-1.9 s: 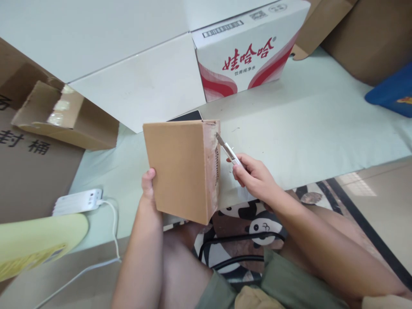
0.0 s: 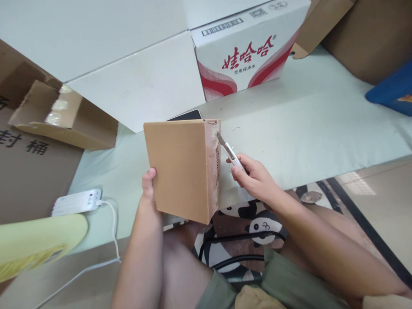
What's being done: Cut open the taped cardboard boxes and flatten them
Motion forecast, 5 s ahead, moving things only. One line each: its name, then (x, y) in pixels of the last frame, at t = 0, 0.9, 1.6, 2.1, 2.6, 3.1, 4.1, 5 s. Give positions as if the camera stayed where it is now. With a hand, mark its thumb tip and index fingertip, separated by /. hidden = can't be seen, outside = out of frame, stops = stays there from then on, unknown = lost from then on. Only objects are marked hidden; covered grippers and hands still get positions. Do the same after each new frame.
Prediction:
right hand: (232, 167)/(229, 169) (232, 167)/(240, 174) (233, 167)/(241, 174) (233, 167)/(242, 174) (234, 167)/(241, 173) (233, 167)/(241, 174) (233, 168)/(240, 174) (227, 169)/(234, 174)

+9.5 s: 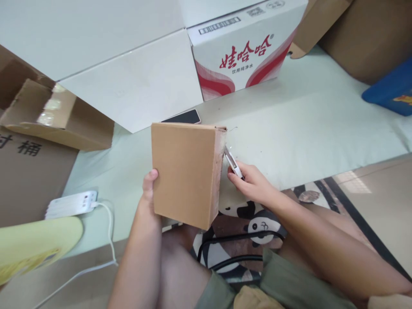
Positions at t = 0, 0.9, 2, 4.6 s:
small taped cardboard box with torn patch: (187, 173) (187, 173) (187, 174) (173, 150)
left hand: (151, 170)/(175, 165) (156, 170)/(175, 166) (154, 170)/(176, 166) (141, 159)/(164, 153)

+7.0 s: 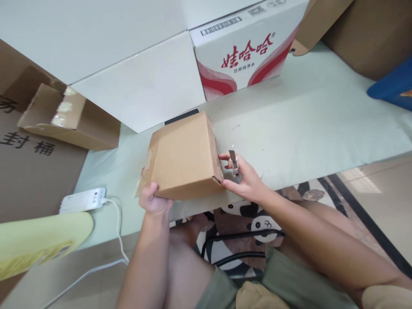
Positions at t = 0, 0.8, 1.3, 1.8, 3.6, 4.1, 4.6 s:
small taped cardboard box with torn patch: (183, 158) (180, 153) (171, 152) (177, 154) hidden (188, 158) (199, 168)
white utility knife: (235, 167) (229, 156) (219, 169) (220, 176) (215, 183) (257, 143) (258, 145)
left hand: (154, 180)/(158, 166) (130, 176)/(146, 164) (140, 178)/(144, 160) (148, 173)/(149, 159) unknown
right hand: (220, 181)/(220, 159) (232, 166)/(222, 162) (224, 178)/(209, 162) (222, 181)/(208, 167) (222, 191)/(205, 177) (246, 148)/(253, 148) (241, 151)/(249, 146)

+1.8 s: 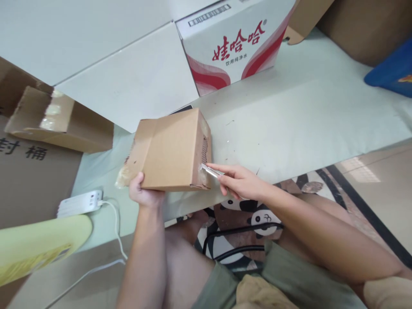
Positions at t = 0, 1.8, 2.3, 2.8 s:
small taped cardboard box with torn patch: (170, 153) hidden (182, 157) (192, 167)
white utility knife: (214, 173) (210, 181) (251, 138) (252, 140)
right hand: (217, 179)/(203, 164) (216, 189)/(200, 175) (239, 144)/(247, 144) (235, 147)/(243, 142)

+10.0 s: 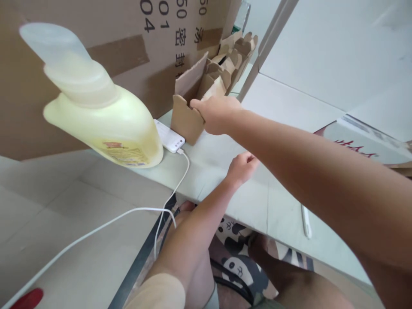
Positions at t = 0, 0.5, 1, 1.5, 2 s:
open brown cardboard box with shiny tape: (194, 107) (255, 133) (316, 199) (317, 208) (309, 171)
right hand: (204, 121)/(197, 115) (287, 161)/(291, 158) (332, 208)/(348, 202) (366, 238)/(350, 214) (343, 233)/(342, 202)

